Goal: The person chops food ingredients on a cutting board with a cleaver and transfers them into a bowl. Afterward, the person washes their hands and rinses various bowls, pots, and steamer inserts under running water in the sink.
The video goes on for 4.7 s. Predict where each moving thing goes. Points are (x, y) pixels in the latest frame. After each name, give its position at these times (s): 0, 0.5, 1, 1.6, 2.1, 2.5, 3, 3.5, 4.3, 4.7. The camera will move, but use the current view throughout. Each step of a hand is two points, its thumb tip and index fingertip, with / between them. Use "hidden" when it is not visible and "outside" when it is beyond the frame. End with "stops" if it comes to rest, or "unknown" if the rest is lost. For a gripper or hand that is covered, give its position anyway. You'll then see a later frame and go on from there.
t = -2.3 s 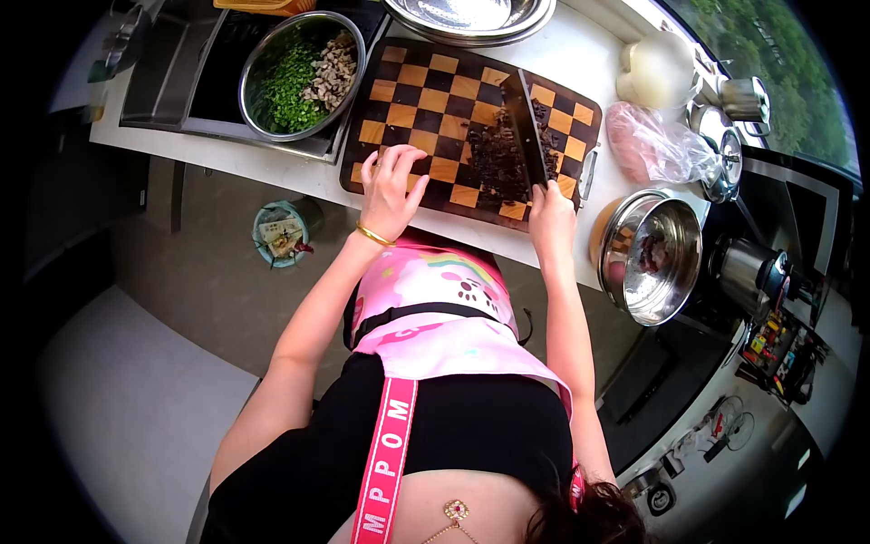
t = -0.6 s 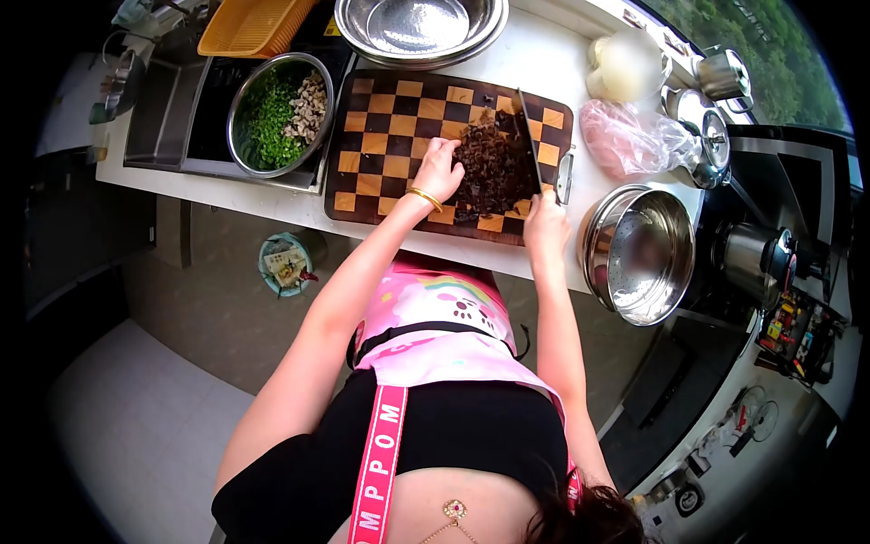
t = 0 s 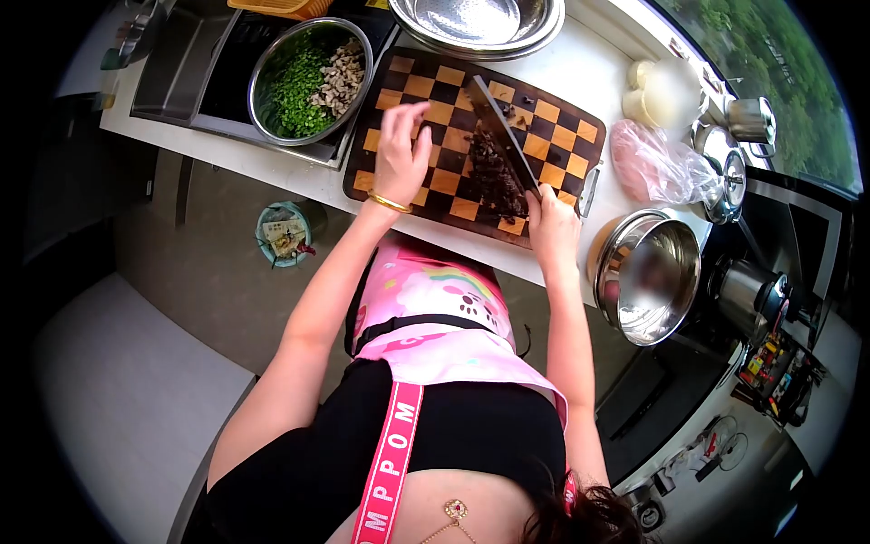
steel cleaver with black handle: (504, 139) (490, 168) (498, 134) (501, 123) (496, 145) (501, 169) (511, 190) (499, 211) (500, 202) (507, 182)
left hand: (425, 130)/(428, 107) (448, 151)/(447, 147) (446, 135)/(452, 130) (453, 123)/(456, 119) (453, 130)/(454, 128) (462, 147)/(465, 146) (477, 162)/(481, 162) (461, 184)/(465, 183) (459, 173)/(461, 172) (469, 160)/(470, 157)
right hand: (532, 195)/(542, 202) (523, 189)/(533, 189) (536, 138)/(539, 136) (531, 133)/(539, 125) (528, 163)/(532, 167) (523, 189)/(536, 192) (528, 208)/(536, 213) (516, 232)/(530, 238) (516, 225)/(530, 231) (522, 206)/(537, 212)

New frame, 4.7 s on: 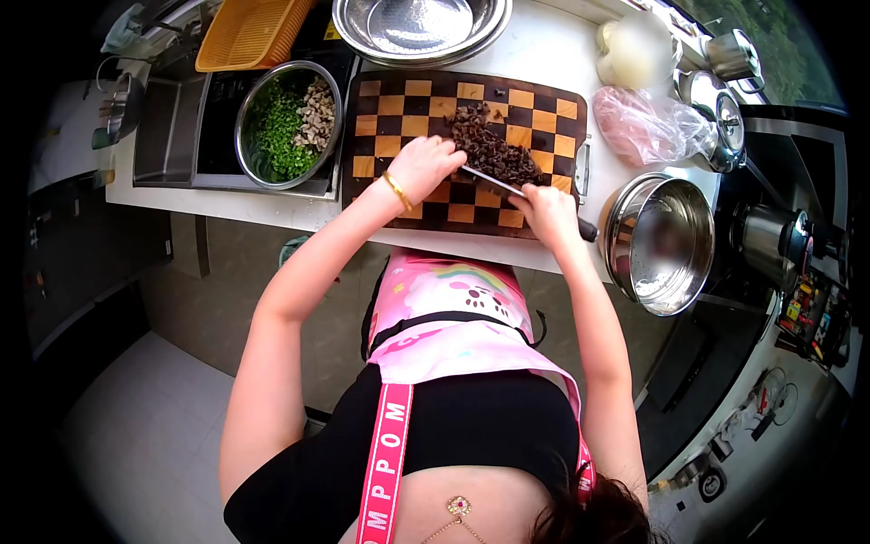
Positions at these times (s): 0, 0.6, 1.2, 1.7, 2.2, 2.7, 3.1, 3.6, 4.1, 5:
steel cleaver with black handle: (492, 180) (503, 159) (506, 154) (512, 153) (552, 141) (550, 148) (508, 147) (526, 130) (541, 160) (493, 176)
pile of chopped wood ear mushrooms: (491, 150) (491, 150) (491, 150) (491, 150) (491, 150) (491, 150) (474, 145) (468, 153) stops
left hand: (450, 167)/(450, 164) (468, 136)/(467, 135) (470, 133)/(470, 132) (478, 127)/(481, 126) (442, 120)/(440, 97) (458, 161)/(459, 137) (441, 169)/(442, 146) (402, 152)/(404, 136) (437, 115)/(437, 98) (458, 145)/(458, 125)
right hand: (513, 199)/(529, 202) (525, 183)/(539, 187) (523, 180)/(538, 185) (527, 178)/(539, 184) (565, 194)/(570, 202) (553, 198)/(559, 209) (516, 203)/(525, 212) (551, 178)/(556, 182) (550, 204)/(553, 216) (479, 215)/(475, 230)

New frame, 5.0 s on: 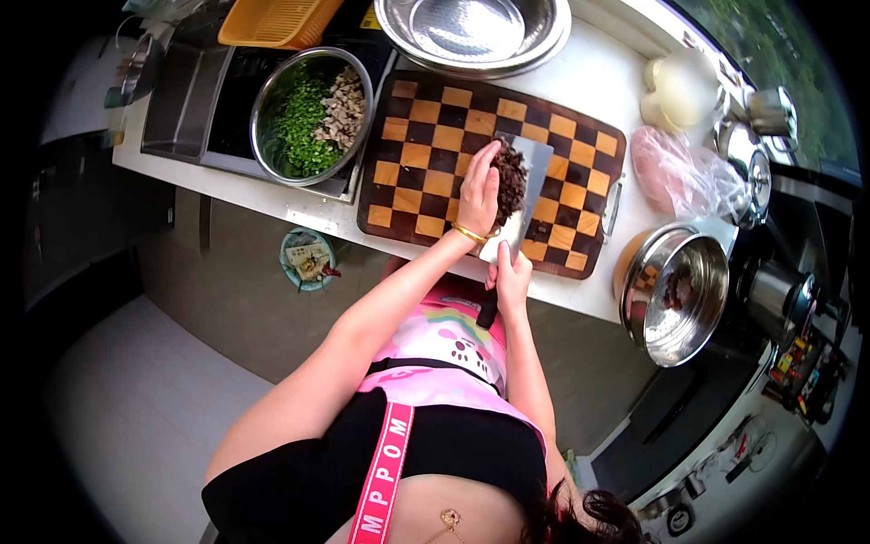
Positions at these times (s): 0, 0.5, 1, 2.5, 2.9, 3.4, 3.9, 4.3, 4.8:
steel cleaver with black handle: (523, 204) (405, 113) (317, 91) (314, 95) (305, 87) (288, 95) (311, 147) (305, 154) (311, 160)
pile of chopped wood ear mushrooms: (507, 181) (346, 102) (307, 116) (334, 103) stops
left hand: (496, 169)/(497, 146) (323, 94)/(335, 68) (290, 87)/(300, 77) (296, 101)/(293, 95) (301, 126)/(296, 122) (232, 128)/(227, 125) (313, 140)/(308, 134) (314, 106)/(306, 103) (293, 97)/(285, 93)
right hand: (503, 242)/(496, 257) (407, 186)/(407, 204) (339, 138)/(346, 152) (340, 137)/(346, 154) (329, 122)/(334, 137) (335, 129)/(334, 124) (360, 132)/(343, 123) (363, 142)/(349, 133) (371, 147)/(359, 137)

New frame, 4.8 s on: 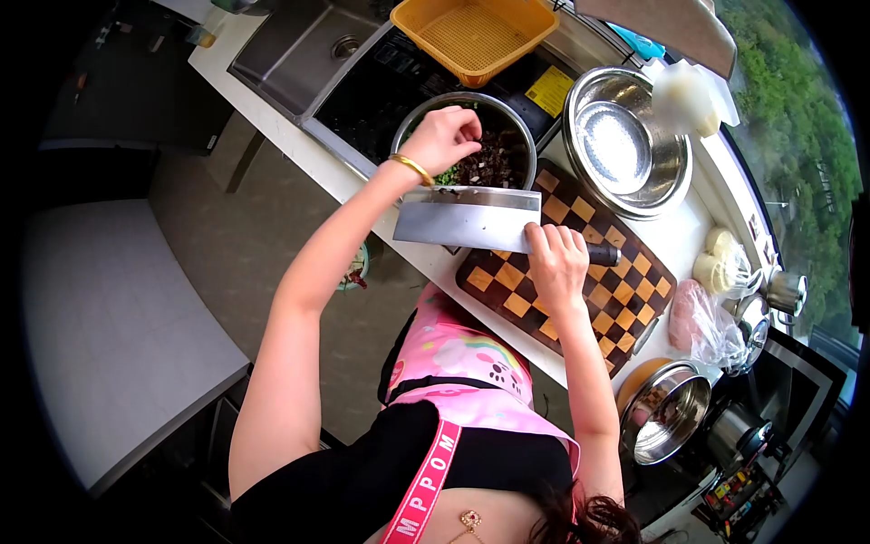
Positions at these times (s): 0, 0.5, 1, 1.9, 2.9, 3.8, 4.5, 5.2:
steel cleaver with black handle: (476, 220) (498, 229) (536, 261) (632, 332) (623, 353) (639, 325) (600, 332) (588, 313)
large dark wood ear mushroom piece: (667, 408) (667, 408) (667, 408) (667, 408) (708, 405) (597, 289) (590, 289) (580, 299)
left hand: (477, 147)/(473, 138) (465, 155)/(460, 147) (435, 154)/(443, 139) (626, 352)/(634, 349) (716, 397)/(735, 391) (595, 288)/(583, 268) (595, 292)/(586, 275) (570, 300)/(573, 292)
right hand: (536, 241)/(533, 229) (556, 259)/(555, 250) (585, 308)/(587, 299) (610, 378)/(624, 371) (616, 377)/(626, 373) (619, 370)/(622, 362) (593, 382)/(594, 376) (572, 369)/(575, 372)

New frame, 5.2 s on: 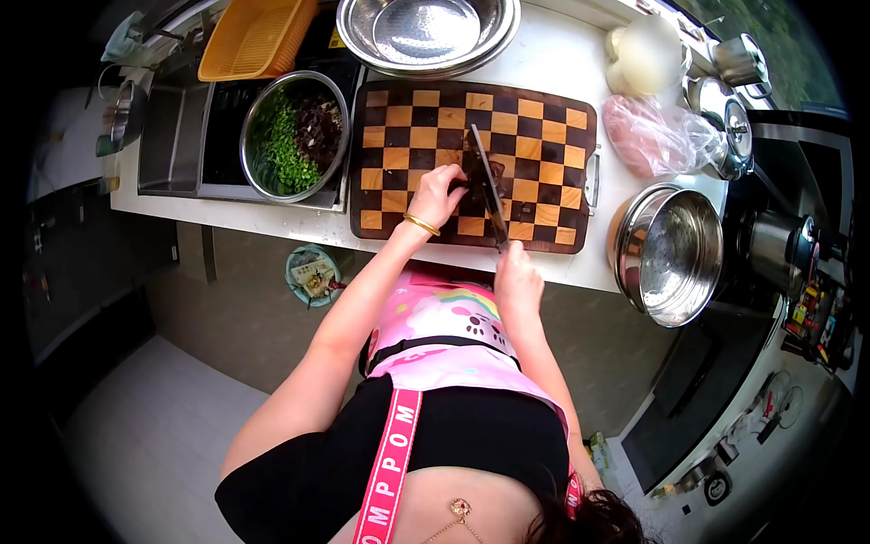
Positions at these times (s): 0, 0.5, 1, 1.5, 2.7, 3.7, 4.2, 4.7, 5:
steel cleaver with black handle: (488, 189) (516, 191) (563, 196) (561, 192) (492, 171) (531, 165) (488, 162) (489, 156) (489, 153)
large dark wood ear mushroom piece: (478, 181) (475, 181) (508, 180) (521, 185) (502, 174) (505, 183) (505, 177) (502, 177) (496, 187)
left hand: (464, 188)/(461, 178) (470, 190)/(459, 183) (481, 175)/(492, 173) (502, 185)/(513, 182) (492, 193)/(483, 176) (486, 191)/(477, 180) (494, 210)/(496, 197) (483, 200)/(486, 191) (472, 206)/(476, 196)
right hand: (509, 256)/(512, 258) (525, 257)/(527, 256) (563, 258)/(563, 261) (563, 257)/(562, 260) (535, 225)/(537, 225) (561, 221)/(563, 223) (537, 204)/(543, 206) (529, 203)/(538, 204) (525, 206)/(534, 207)

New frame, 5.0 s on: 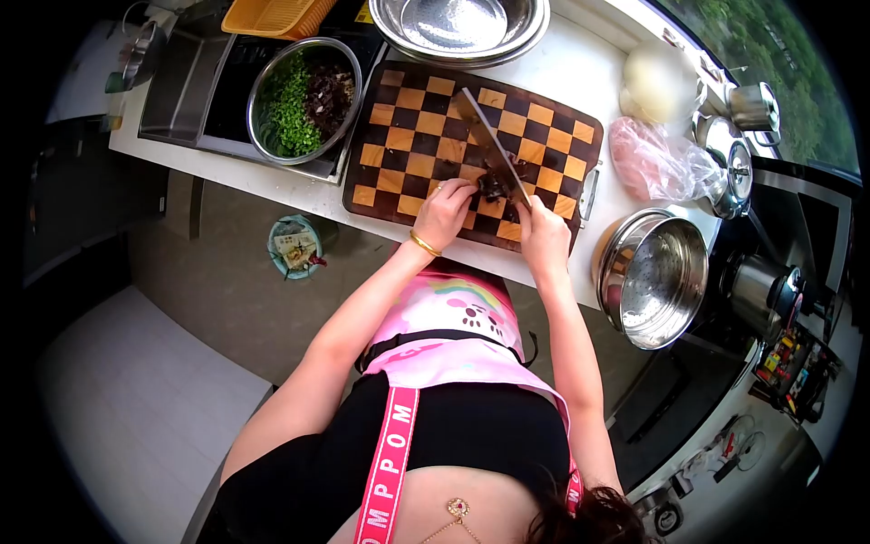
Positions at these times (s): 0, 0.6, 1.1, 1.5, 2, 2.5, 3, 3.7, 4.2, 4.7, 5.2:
steel cleaver with black handle: (493, 148) (525, 138) (519, 145) (507, 146) (495, 150) (476, 157) (471, 162) (545, 157) (559, 165) (521, 163) (488, 152)
left hand: (468, 197)/(473, 188) (430, 149)/(429, 132) (449, 183)/(452, 169) (433, 177)/(434, 162) (423, 176)/(425, 161) (416, 181)/(416, 164) (411, 178)/(412, 161) (436, 185)/(438, 168) (436, 184)/(440, 168) (450, 185)/(454, 165) (454, 158)/(447, 140)
right hand: (520, 206)/(529, 208) (543, 197)/(549, 203) (541, 201)/(546, 204) (534, 200)/(541, 202) (519, 207)/(528, 212) (507, 209)/(515, 213) (505, 215)/(514, 218) (557, 213)/(561, 219) (564, 220)/(568, 225) (531, 222)/(534, 227) (540, 158)/(538, 157)

